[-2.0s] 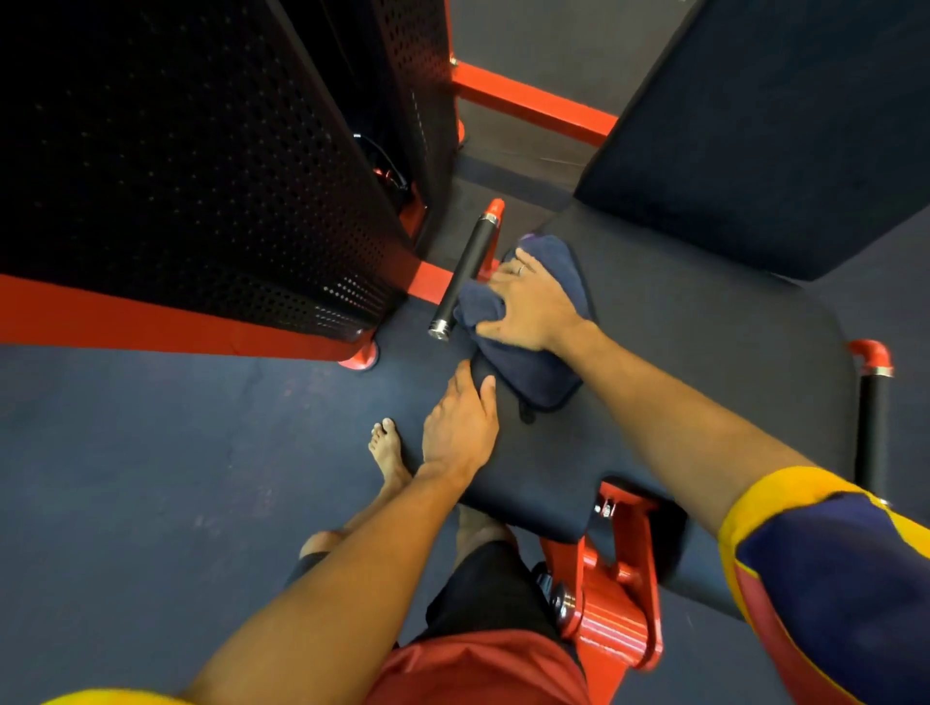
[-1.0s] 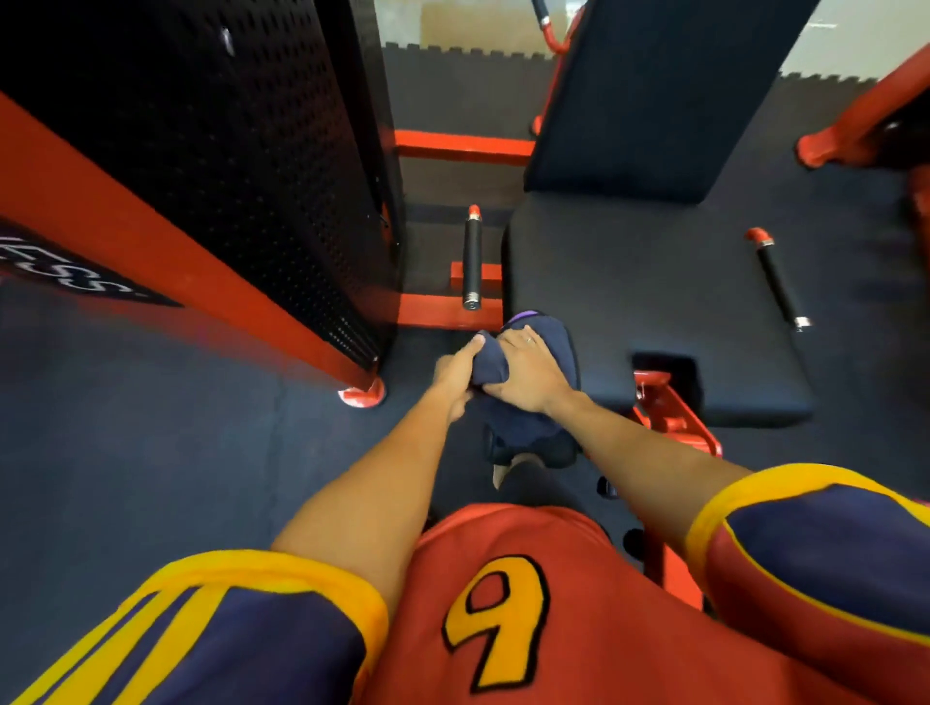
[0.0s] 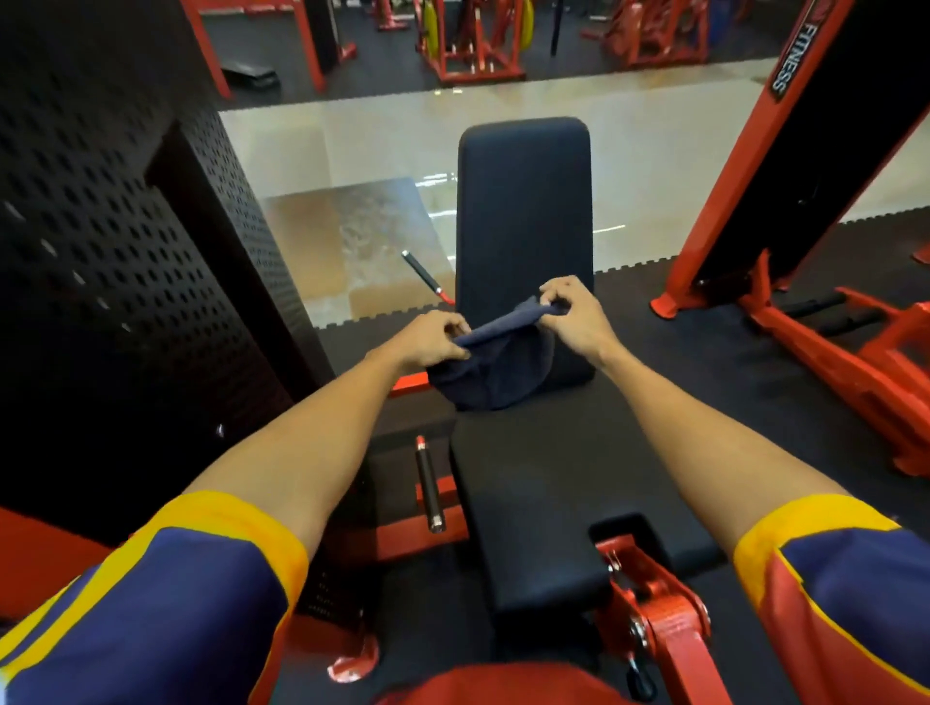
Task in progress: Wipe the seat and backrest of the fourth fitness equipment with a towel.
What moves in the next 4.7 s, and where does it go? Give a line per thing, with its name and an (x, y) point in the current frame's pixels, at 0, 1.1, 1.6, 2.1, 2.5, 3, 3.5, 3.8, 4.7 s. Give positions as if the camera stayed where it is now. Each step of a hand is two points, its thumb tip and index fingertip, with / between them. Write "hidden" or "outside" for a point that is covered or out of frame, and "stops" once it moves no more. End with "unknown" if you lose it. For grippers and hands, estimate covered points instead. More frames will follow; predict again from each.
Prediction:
dark blue towel: (497, 358) (483, 165) (501, 156) (521, 145) (530, 136) (535, 136) (532, 140) (553, 142) (563, 160)
left hand: (465, 358)/(468, 343) (480, 130)/(480, 119) (481, 104)/(497, 121) (481, 120)/(495, 122) (479, 120)/(493, 118) (479, 117)/(490, 110) (485, 121)/(494, 106) (504, 120)/(520, 106) (520, 123)/(537, 113)
right hand: (541, 321)/(546, 313) (515, 148)/(526, 122) (474, 138)/(500, 115) (495, 122)/(506, 108) (507, 103)/(508, 118) (513, 106)/(516, 119) (505, 118)/(512, 114) (533, 112)/(543, 110) (560, 131)/(586, 125)

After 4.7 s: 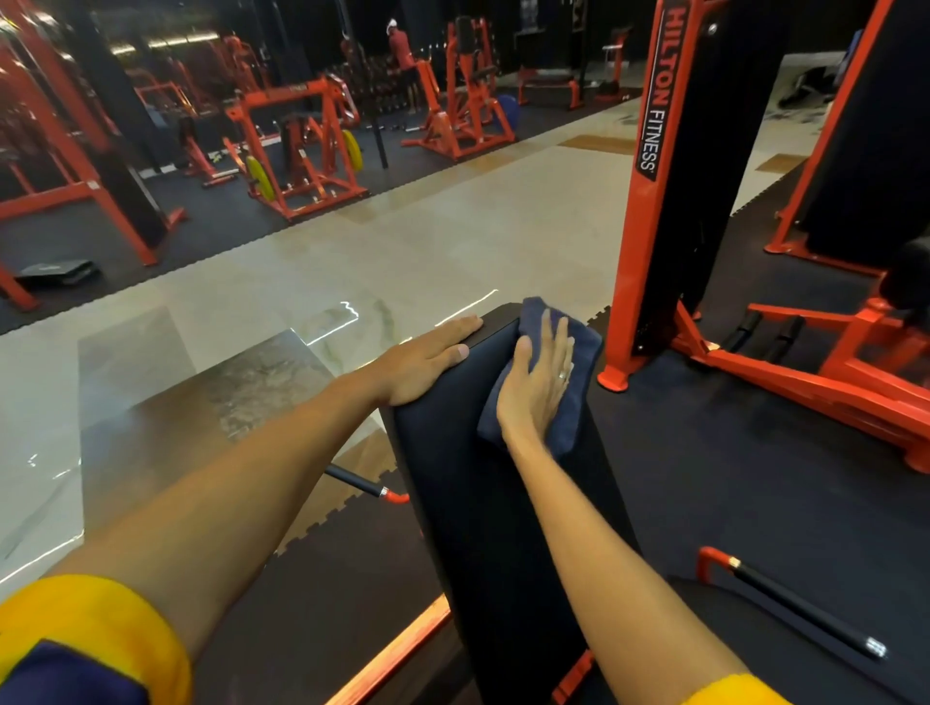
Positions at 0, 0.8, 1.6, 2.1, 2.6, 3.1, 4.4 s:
dark blue towel: (542, 375) (538, 386) (466, 488) (473, 524) (543, 436) (566, 425) (586, 471)
left hand: (461, 347)/(475, 320) (458, 345)/(473, 321) (416, 381)/(433, 353) (423, 383)/(434, 352) (428, 394)/(461, 355) (511, 417)/(522, 357) (506, 422)/(527, 376)
right hand: (524, 340)/(552, 316) (526, 353)/(562, 334) (420, 504)/(444, 455) (439, 548)/(411, 518) (513, 413)/(544, 379) (538, 387)/(576, 361) (600, 438)/(614, 454)

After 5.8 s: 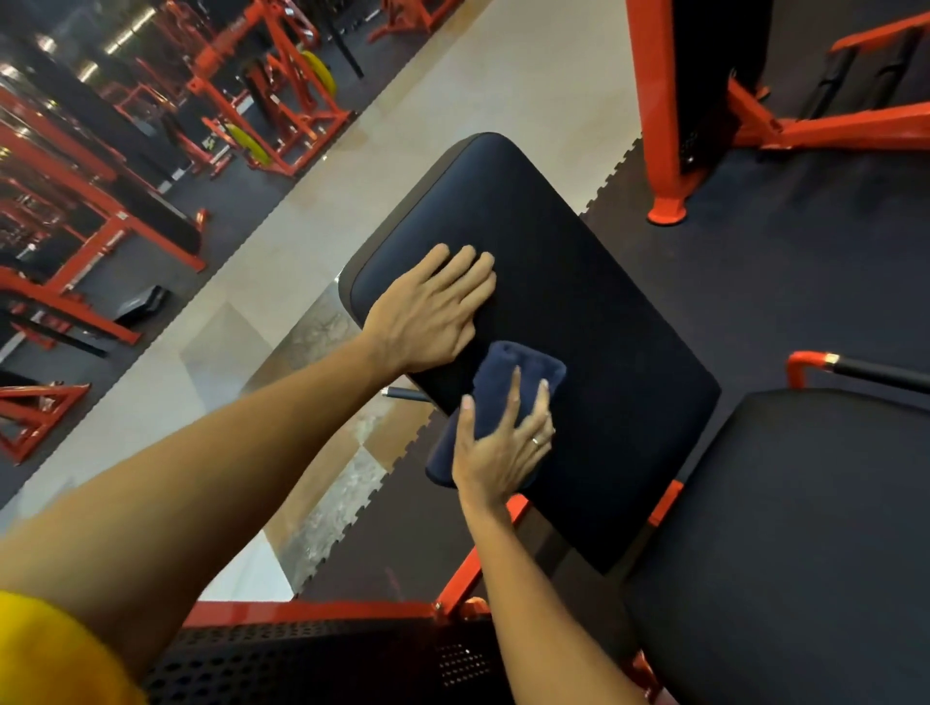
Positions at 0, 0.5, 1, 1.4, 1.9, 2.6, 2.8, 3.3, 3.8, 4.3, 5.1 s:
dark blue towel: (498, 413) (492, 442) (501, 433) (576, 413) (626, 380) (620, 301) (649, 325) (633, 339) (588, 416) (560, 473) (613, 415)
left hand: (478, 311)/(483, 262) (481, 311)/(485, 258) (481, 313)/(499, 256) (522, 311)/(538, 262) (561, 304)/(576, 246) (565, 306)/(582, 247) (563, 305)/(579, 246) (564, 306)/(580, 250) (533, 382)/(554, 330) (534, 381)/(556, 332) (583, 346)/(599, 301)
right hand: (475, 393)/(523, 376) (455, 455)/(482, 412) (477, 451)/(483, 404) (563, 391)/(606, 380) (621, 360)/(655, 352) (627, 256)/(638, 259) (651, 286)/(664, 291) (627, 325)/(666, 332) (579, 406)/(620, 404) (549, 463)/(586, 460) (600, 400)/(637, 393)

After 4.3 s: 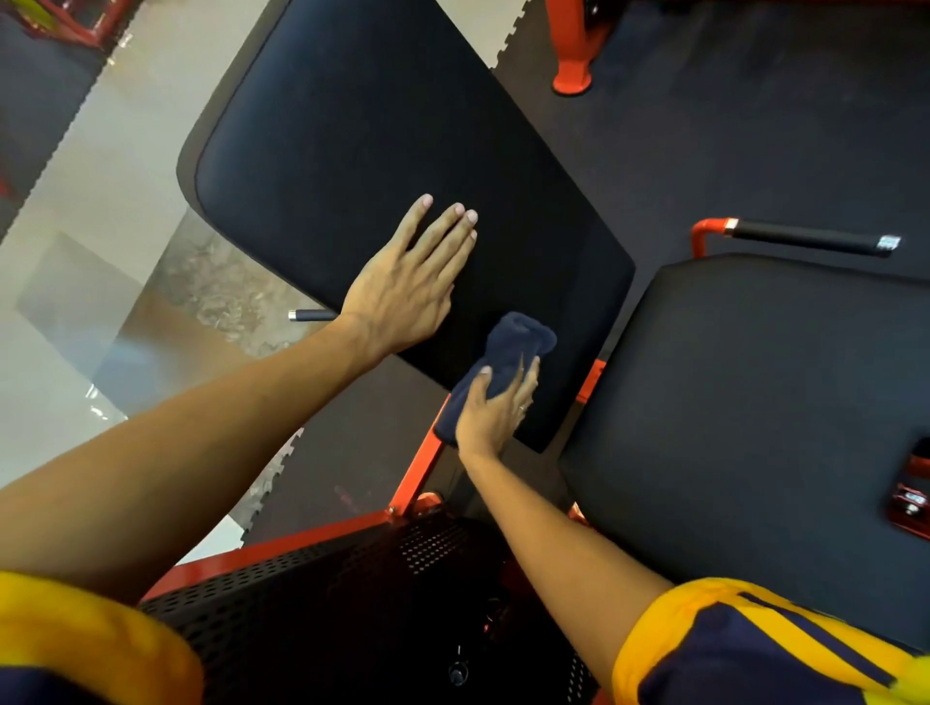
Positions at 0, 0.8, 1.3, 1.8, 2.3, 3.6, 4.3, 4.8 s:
dark blue towel: (496, 375) (541, 308) (575, 263) (598, 255) (596, 234) (585, 335) (526, 393) (546, 409)
left hand: (459, 283)/(477, 222) (508, 236)/(521, 181) (541, 226)/(557, 171) (545, 223)/(560, 166) (548, 222)/(563, 164) (539, 271)/(558, 218) (529, 307)/(549, 257) (533, 312)/(554, 259)
right hand: (483, 368)/(518, 358) (528, 294)/(563, 282) (566, 242)/(602, 239) (593, 229)/(619, 235) (590, 204)/(606, 204) (574, 331)/(602, 322) (508, 392)/(534, 377) (550, 399)/(560, 411)

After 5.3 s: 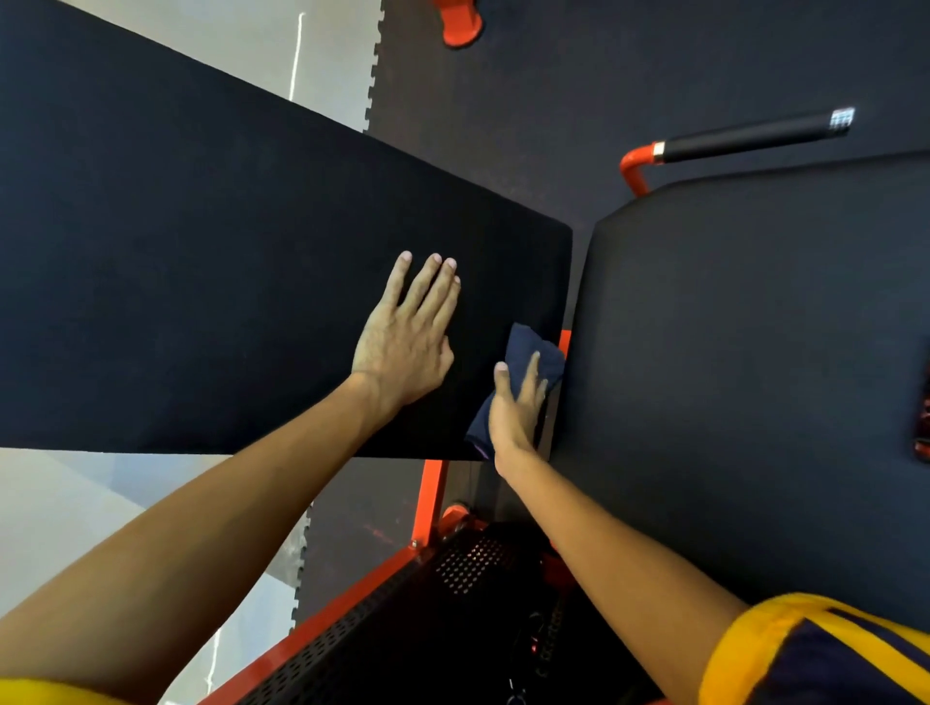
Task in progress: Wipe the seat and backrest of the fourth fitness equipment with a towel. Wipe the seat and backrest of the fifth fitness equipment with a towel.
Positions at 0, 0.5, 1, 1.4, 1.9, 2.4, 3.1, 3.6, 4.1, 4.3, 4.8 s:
dark blue towel: (517, 385) (514, 362) (534, 329) (546, 288) (531, 252) (522, 230) (542, 237) (532, 241) (448, 275) (401, 338) (619, 400)
left hand: (454, 333)/(458, 268) (479, 283)/(483, 229) (475, 246)/(477, 186) (480, 243)/(480, 183) (479, 242)/(479, 181) (483, 238)/(482, 177) (485, 236)/(481, 175) (477, 233)/(479, 179) (341, 277)/(340, 215) (346, 331)/(321, 287) (584, 442)/(574, 423)
right hand: (502, 364)/(536, 354) (513, 334)/(533, 323) (535, 305)/(564, 294) (539, 262)/(564, 242) (520, 232)/(534, 200) (517, 191)/(527, 180) (525, 184)/(535, 191) (513, 219)/(537, 205) (427, 263)/(443, 236) (385, 326)/(392, 295) (618, 374)/(662, 334)

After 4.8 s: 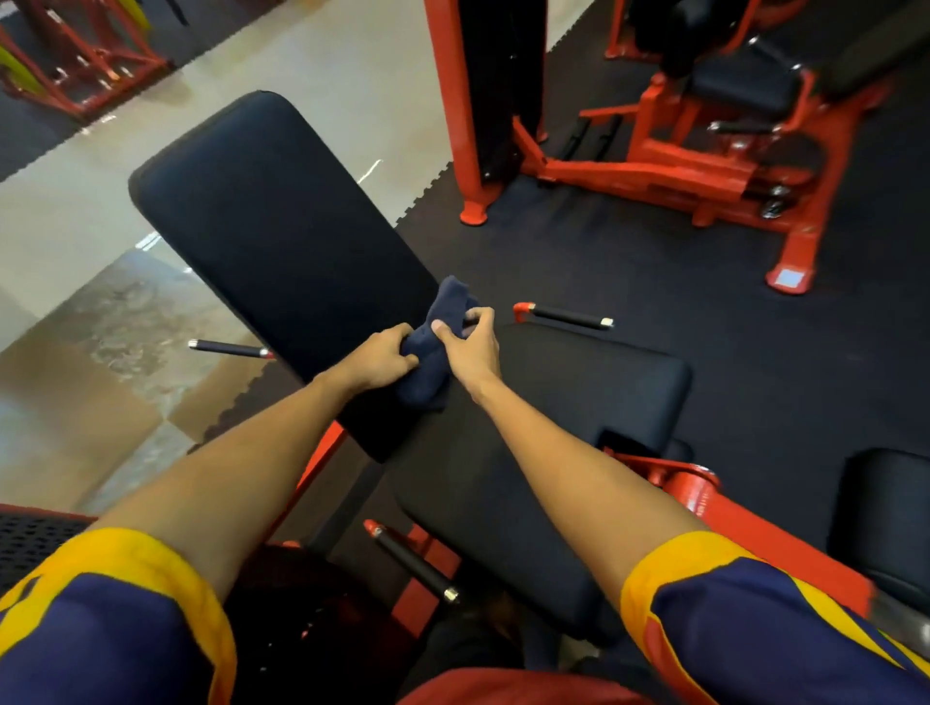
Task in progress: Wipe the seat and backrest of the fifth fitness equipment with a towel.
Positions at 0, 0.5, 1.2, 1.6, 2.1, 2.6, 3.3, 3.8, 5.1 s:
dark blue towel: (434, 343) (622, 344) outside hidden hidden hidden hidden hidden hidden
left hand: (412, 358)/(412, 352) (605, 314)/(601, 309) outside unknown
right hand: (436, 323)/(461, 320) (659, 316)/(683, 308) outside unknown

